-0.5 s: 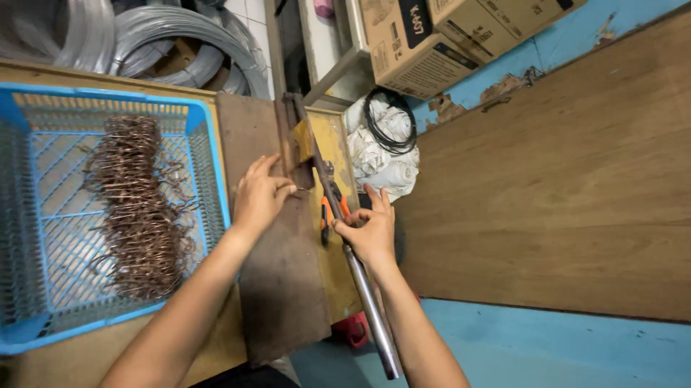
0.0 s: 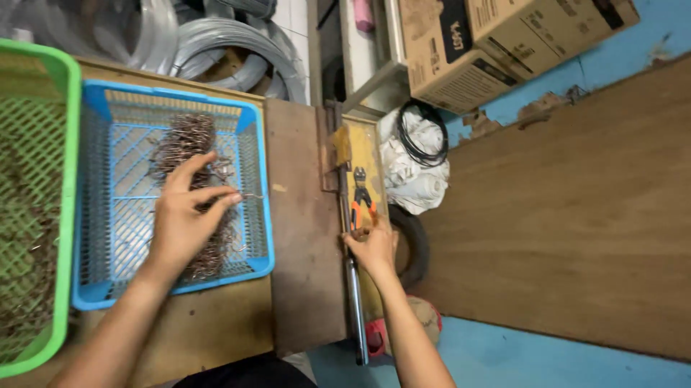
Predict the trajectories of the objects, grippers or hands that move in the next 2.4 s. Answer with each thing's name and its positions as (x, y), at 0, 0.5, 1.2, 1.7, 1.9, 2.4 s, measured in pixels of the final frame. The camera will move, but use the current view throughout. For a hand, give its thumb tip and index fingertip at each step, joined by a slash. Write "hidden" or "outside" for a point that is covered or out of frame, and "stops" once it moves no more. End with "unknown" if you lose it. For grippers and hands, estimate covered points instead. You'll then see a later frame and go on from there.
small copper wire piece: (249, 196) (200, 180) hidden hidden hidden hidden
left hand: (237, 198)/(232, 193) (186, 185)/(186, 180) (192, 189)/(195, 179) (124, 230)/(131, 216) outside/(0, 248) outside
right hand: (343, 237)/(354, 239) (216, 193)/(211, 179) (251, 176)/(246, 167) (194, 174)/(184, 165) (60, 196)/(40, 188) outside

